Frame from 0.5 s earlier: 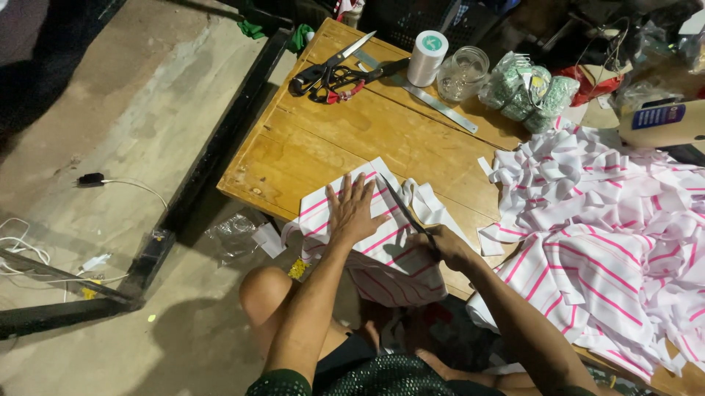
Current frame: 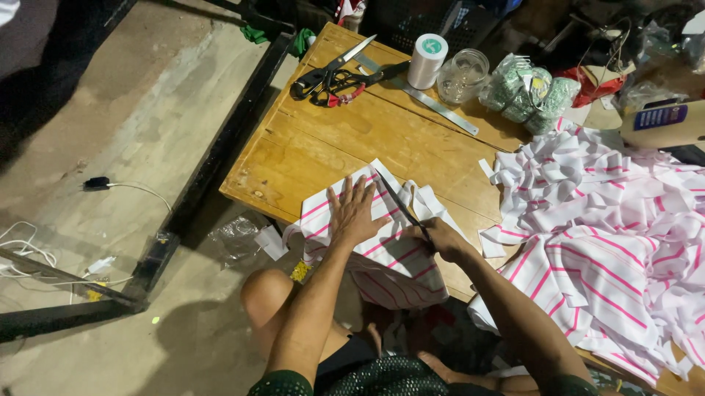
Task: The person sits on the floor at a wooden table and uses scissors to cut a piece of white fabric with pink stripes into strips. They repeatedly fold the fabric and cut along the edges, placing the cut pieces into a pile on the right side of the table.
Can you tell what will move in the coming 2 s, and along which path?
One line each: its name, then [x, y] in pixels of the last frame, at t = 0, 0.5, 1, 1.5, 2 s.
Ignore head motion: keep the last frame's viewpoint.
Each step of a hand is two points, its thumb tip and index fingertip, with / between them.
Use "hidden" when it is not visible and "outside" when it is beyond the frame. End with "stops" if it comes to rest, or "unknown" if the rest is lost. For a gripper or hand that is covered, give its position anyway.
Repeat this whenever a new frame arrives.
large dark fabric scissors: [411, 217] [408, 214] [404, 203] [379, 217] [380, 217]
white fabric piece with pink stripes: [377, 242] [376, 243] [375, 243] [363, 237] [349, 220]
left hand: [389, 219]/[373, 184] [389, 220]/[373, 184] [385, 220]/[373, 185] [363, 196]/[359, 185] [412, 199]/[425, 193]
right hand: [405, 232]/[416, 244] [399, 229]/[414, 238] [397, 217]/[408, 227] [396, 245]/[399, 238] [399, 239]/[401, 241]

